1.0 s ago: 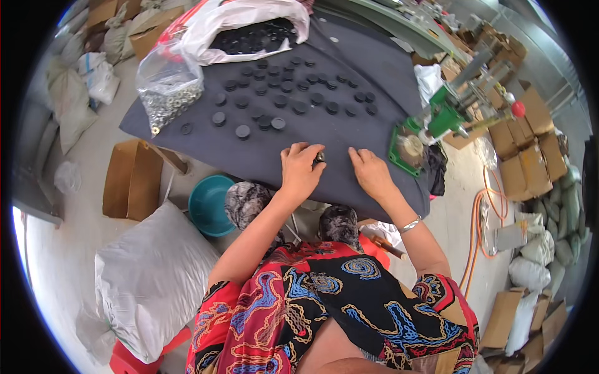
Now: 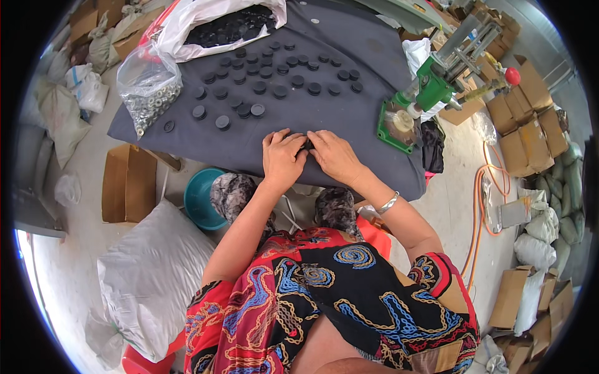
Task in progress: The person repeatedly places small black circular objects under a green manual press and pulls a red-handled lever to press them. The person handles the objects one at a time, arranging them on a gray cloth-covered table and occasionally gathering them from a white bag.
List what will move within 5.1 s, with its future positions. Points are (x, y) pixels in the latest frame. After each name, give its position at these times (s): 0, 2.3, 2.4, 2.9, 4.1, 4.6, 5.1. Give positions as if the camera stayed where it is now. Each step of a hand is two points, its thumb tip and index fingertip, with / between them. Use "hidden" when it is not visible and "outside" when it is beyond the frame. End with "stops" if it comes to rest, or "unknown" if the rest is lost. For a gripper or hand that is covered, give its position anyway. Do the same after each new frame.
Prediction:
press lever with red ball knob: (485, 89) hidden hidden hidden (486, 88) (477, 122) (464, 131)
black round cap: (307, 144) hidden hidden hidden (396, 119) (396, 117) hidden
black round cap: (314, 89) (314, 89) (314, 89) (314, 89) (314, 89) (314, 89) (343, 97)
left hand: (304, 151)/(305, 139) (278, 127)/(261, 111) (278, 129)/(260, 113) (280, 134)/(266, 116) (394, 128)/(395, 105) (401, 124)/(400, 98) (319, 95)/(320, 82)
right hand: (314, 150)/(311, 135) (275, 122)/(267, 100) (276, 125)/(268, 100) (272, 133)/(264, 105) (512, 52)/(498, 47) (502, 123)/(496, 107) (468, 154)/(469, 140)

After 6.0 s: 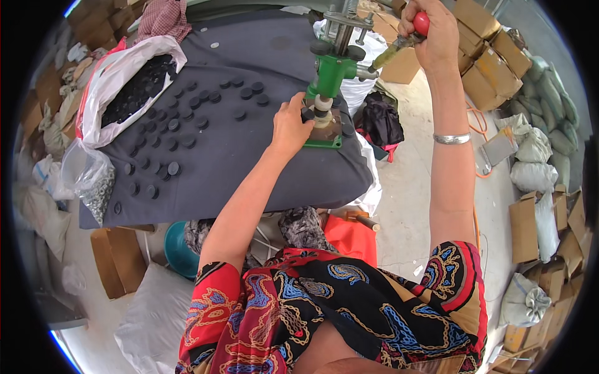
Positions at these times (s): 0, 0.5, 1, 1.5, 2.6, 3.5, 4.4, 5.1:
press lever with red ball knob: (393, 50) (395, 56) (379, 115) (395, 61) (378, 113) (395, 54) (377, 110) (381, 105)
black round cap: (240, 115) (240, 115) (240, 115) (258, 119) hidden hidden hidden hidden
black round cap: (262, 100) (262, 100) (262, 100) (262, 100) hidden (302, 114) hidden hidden
left hand: (311, 122)/(302, 94) (323, 117)/(306, 89) (290, 112)/(283, 90) (264, 127)/(258, 104) (293, 109)/(287, 86) (303, 122)/(296, 101) (291, 108)/(288, 90) (313, 78)/(330, 95)
right hand: outside (429, 11)/(407, 3) (379, 153)/(373, 144) (427, 23)/(405, 13) (379, 154)/(371, 146) (430, 11)/(408, 5) (379, 152)/(369, 146) (388, 139)/(378, 136)

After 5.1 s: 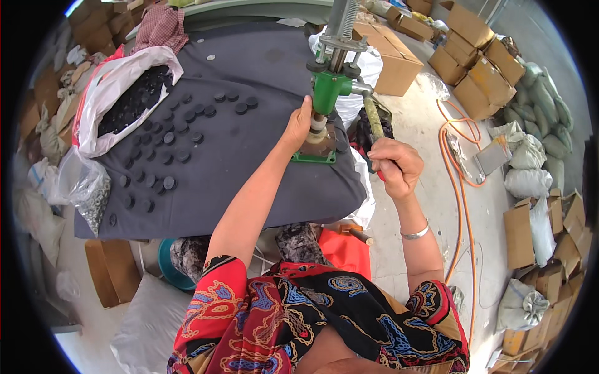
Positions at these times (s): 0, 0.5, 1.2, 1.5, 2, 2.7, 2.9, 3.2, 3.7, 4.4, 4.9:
press lever with red ball knob: (375, 124) (378, 121) (386, 67) (387, 67) (385, 66) (387, 69) (387, 80) (377, 127) (385, 93) (386, 78) (374, 128)
black round cap: (252, 102) (252, 102) (255, 113) (257, 118) (259, 125) (307, 128) (307, 128) hidden hidden hidden hidden
black round cap: (241, 108) (241, 108) (241, 108) (241, 108) (241, 108) (241, 108) (241, 108) (241, 108) (247, 131) (306, 131) hidden
left hand: (309, 95)/(326, 111) (301, 107)/(313, 115) (257, 98)/(248, 92) (255, 119)/(250, 110) (265, 133)/(258, 119) (318, 136)/(309, 121) (318, 134)/(310, 119) (289, 139)/(283, 119) (249, 137)/(246, 125) (309, 138)/(301, 116) (282, 129)/(279, 109)
right hand: (382, 158)/(372, 155) (400, 155)/(392, 150) (425, 27)/(400, 21) (420, 24)/(396, 17) (423, 20)/(400, 17) (425, 24)/(403, 17) (430, 45)/(408, 37) (404, 160)/(390, 150) (421, 71)/(400, 63) (424, 42)/(400, 30) (386, 169)/(376, 164)

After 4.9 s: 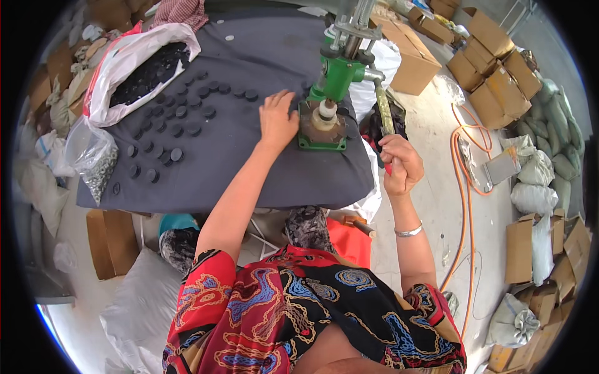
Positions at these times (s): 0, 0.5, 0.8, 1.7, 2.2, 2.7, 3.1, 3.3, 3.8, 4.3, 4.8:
press lever with red ball knob: (386, 114) (398, 76) (399, 64) (401, 71) (386, 112) (401, 69) (400, 70) (400, 71) (384, 115) (398, 88) (401, 71)
black round cap: (251, 95) (264, 111) (265, 112) (320, 113) hidden hidden hidden hidden hidden hidden hidden
black round cap: (239, 92) (239, 92) (239, 92) (239, 92) (248, 102) (257, 112) (314, 119) (320, 113) hidden hidden hidden
black round cap: (209, 112) (209, 112) (209, 112) (209, 112) (209, 112) (209, 112) (209, 112) (209, 112) (209, 112) (249, 115) (298, 121)
left hand: (293, 112)/(292, 92) (266, 118)/(261, 102) (269, 120)/(262, 101) (324, 121)/(313, 94) (267, 99)/(260, 84) (260, 119)/(257, 104) (318, 126)/(309, 98) (328, 121)/(312, 91) (305, 116)/(295, 89) (243, 127)/(242, 116) (301, 127)/(292, 102)
right hand: (395, 155)/(385, 149) (439, 57)/(415, 44) (437, 30)/(413, 20) (442, 48)/(419, 36) (397, 153)/(387, 147) (440, 42)/(416, 33) (441, 44)/(416, 33) (441, 44)/(417, 33) (391, 156)/(381, 149) (435, 84)/(414, 75) (439, 44)/(417, 33)

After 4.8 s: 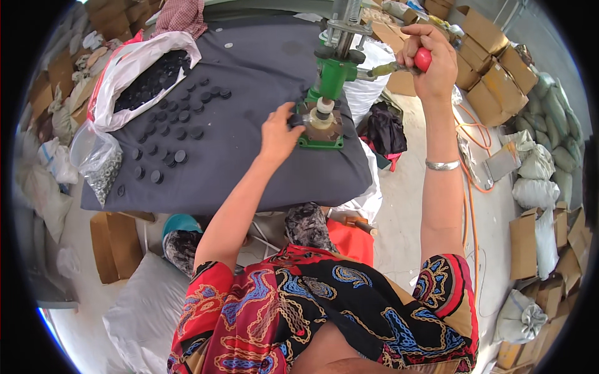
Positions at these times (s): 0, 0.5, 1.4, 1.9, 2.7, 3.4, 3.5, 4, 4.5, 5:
press lever with red ball knob: (390, 67) (388, 72) (383, 92) (387, 82) (391, 63) (376, 108) (377, 110) (385, 73) (391, 66) (388, 75)
black round cap: (296, 121) (317, 113) hidden hidden hidden hidden hidden hidden hidden hidden
black round cap: hidden hidden (183, 153) (225, 144) (315, 116) hidden hidden hidden hidden hidden
black round cap: hidden hidden hidden hidden (195, 159) (195, 159) (195, 159) (199, 156) (297, 126) (316, 112)
left hand: (300, 128)/(290, 104) (326, 120)/(308, 94) (183, 162)/(170, 147) (228, 152)/(217, 139) (318, 125)/(311, 112) (313, 123)/(306, 107) (293, 128)/(286, 111) (202, 163)/(195, 150) (300, 133)/(292, 110) (324, 119)/(309, 96)
right hand: (425, 40)/(403, 31) (425, 51)/(403, 42) (415, 103)/(402, 96) (424, 75)/(408, 66) (425, 26)/(405, 20) (386, 143)/(378, 140) (387, 149)/(377, 146) (420, 48)/(402, 40) (426, 34)/(404, 26) (425, 58)/(404, 51)

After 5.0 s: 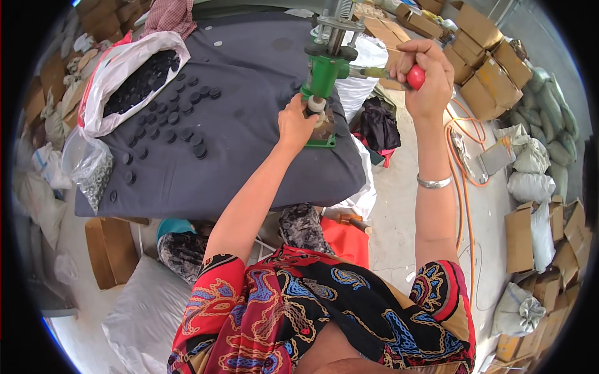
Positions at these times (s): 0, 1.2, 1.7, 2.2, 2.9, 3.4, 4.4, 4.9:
press lever with red ball knob: (382, 73) (388, 64) (384, 64) (368, 110) (384, 67) (383, 62) (374, 96) (383, 62)
black round cap: (199, 151) (220, 154) (306, 113) (302, 112) hidden hidden hidden hidden
black round cap: (196, 139) (196, 139) (196, 139) (196, 139) (218, 149) (299, 118) hidden hidden
black round cap: (185, 135) (185, 135) (185, 135) (185, 135) (185, 135) (185, 135) (206, 138) (217, 140)
left hand: (316, 118)/(301, 94) (224, 159)/(218, 148) (307, 120)/(300, 99) (309, 120)/(297, 94) (221, 152)/(217, 140) (303, 126)/(293, 99) (203, 134)/(191, 120) (224, 142)/(218, 131)
right hand: (421, 56)/(399, 48) (425, 31)/(406, 23) (421, 32)/(401, 25) (385, 141)/(373, 136) (423, 39)/(404, 31) (421, 27)/(399, 20) (398, 120)/(385, 116) (418, 27)/(400, 22)

